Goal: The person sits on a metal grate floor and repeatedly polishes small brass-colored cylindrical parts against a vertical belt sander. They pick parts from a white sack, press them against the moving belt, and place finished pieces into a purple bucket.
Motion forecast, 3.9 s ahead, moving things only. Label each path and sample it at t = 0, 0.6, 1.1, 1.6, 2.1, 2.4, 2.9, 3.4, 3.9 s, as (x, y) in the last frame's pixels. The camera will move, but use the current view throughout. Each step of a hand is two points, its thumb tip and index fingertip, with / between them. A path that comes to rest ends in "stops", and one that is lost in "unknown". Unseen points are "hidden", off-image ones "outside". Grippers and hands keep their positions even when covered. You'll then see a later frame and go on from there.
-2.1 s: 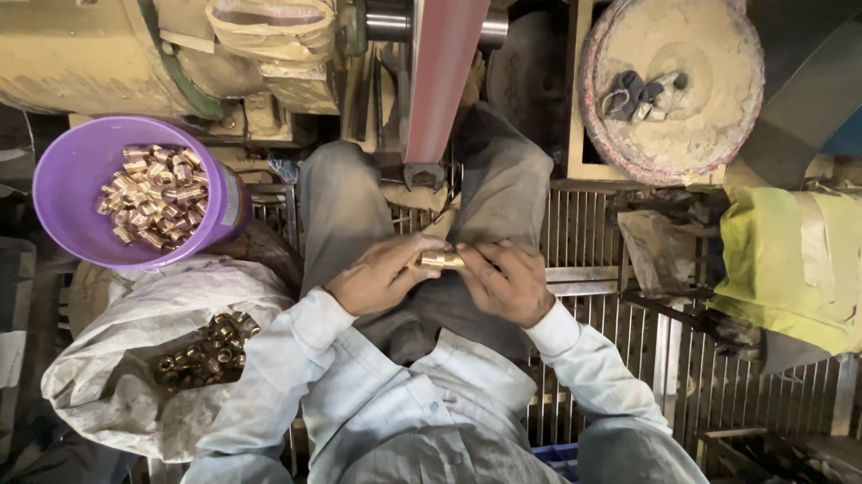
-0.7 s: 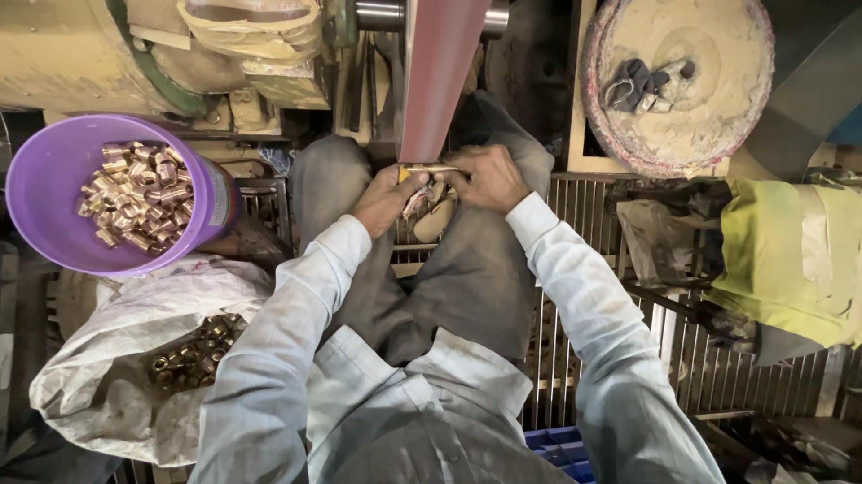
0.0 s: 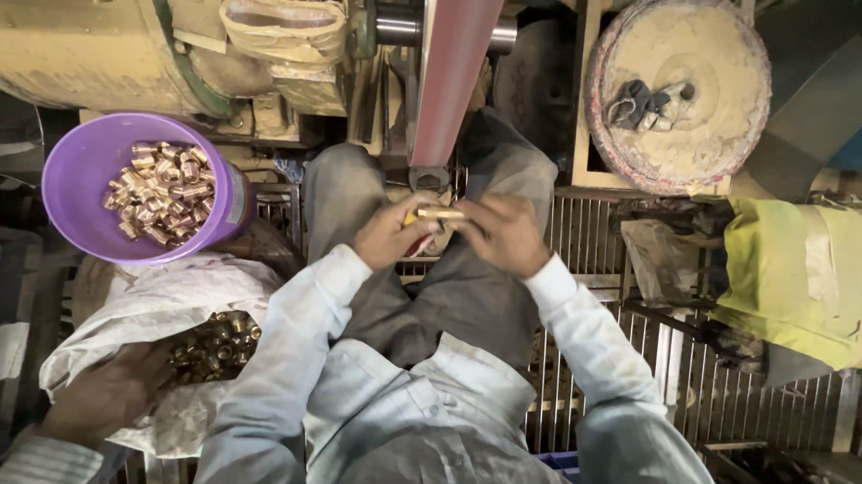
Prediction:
brass holding rod: (453, 215) (451, 202) (448, 177) (444, 177) (446, 176) (439, 177) stops
small brass fitting: (430, 212) (429, 200) (427, 176) stops
yellow tool with rag: (411, 219) (412, 204) (412, 182) stops
left hand: (435, 223)/(444, 208) (435, 211)/(439, 203) (432, 181)/(442, 186) (431, 184)/(437, 188) stops
right hand: (458, 224)/(458, 206) (458, 209)/(458, 193) (452, 182)/(449, 169) (454, 184)/(449, 167) (446, 184)/(442, 173) (445, 175)/(454, 190) (452, 186)/(449, 170) (451, 186)/(443, 168) (443, 175)/(447, 176)

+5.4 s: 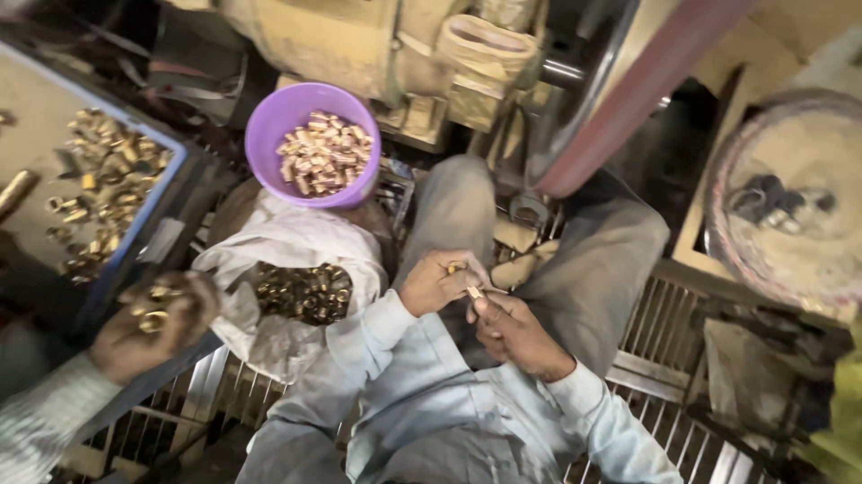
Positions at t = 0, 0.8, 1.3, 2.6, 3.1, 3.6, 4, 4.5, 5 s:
brass holding rod: (480, 298) (477, 301) (474, 301) (473, 298) (469, 307) (477, 308) (486, 289) (487, 281) (482, 280)
yellow tool with rag: (453, 269) hidden hidden (320, 292) (390, 314) (400, 309) (328, 319) (243, 306) (232, 304)
pale gray cylindrical peg: hidden hidden hidden hidden (409, 286) (418, 285) (308, 255) (172, 262) (154, 266)
left hand: (475, 277)/(482, 281) (297, 127)/(284, 129) (334, 288)/(324, 288) (328, 277)/(320, 270) (386, 288)/(406, 275) (396, 283)/(416, 271) (294, 279)/(302, 257) (190, 284)/(190, 261) (176, 282)/(185, 265)
right hand: (481, 303)/(476, 321) (477, 312)/(486, 313) (473, 310)/(481, 315) (472, 306)/(478, 307) (469, 318)/(474, 299) (471, 317)/(479, 302) (482, 300)/(482, 297) (484, 290)/(481, 293) (479, 291)/(476, 293)

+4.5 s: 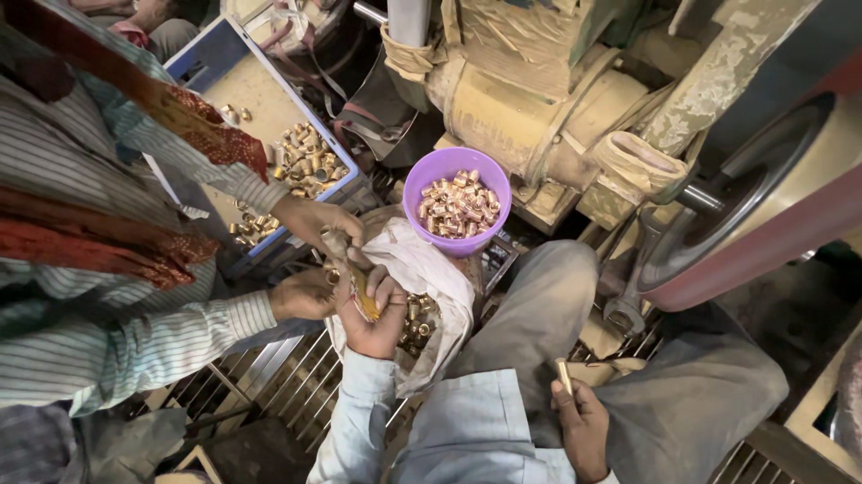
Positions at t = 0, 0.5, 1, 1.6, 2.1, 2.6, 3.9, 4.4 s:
brass holding rod: (564, 376) (559, 374) (560, 379) (565, 388) (564, 385) (571, 384) (612, 418) (599, 423)
small brass fitting: hidden hidden hidden hidden hidden (486, 347) (574, 392) (583, 402)
yellow tool with rag: (365, 300) (356, 295) (349, 288) hidden hidden (457, 352) (547, 392) (546, 389)
pale gray cylindrical peg: (335, 243) (320, 241) (316, 225) hidden hidden hidden hidden hidden
left hand: (339, 265)/(347, 248) (327, 259)/(340, 249) (314, 247)/(333, 232) (422, 336)/(411, 325) (421, 328)/(429, 322) (487, 364)/(491, 339) (561, 382)/(572, 381) (574, 405)/(588, 395)
right hand: (558, 384)/(553, 386) (554, 383)/(549, 384) (554, 388)/(550, 391) (559, 397)/(555, 402) (558, 394)/(555, 395) (548, 394)/(557, 388) (603, 425)/(623, 412) (592, 440)/(604, 422)

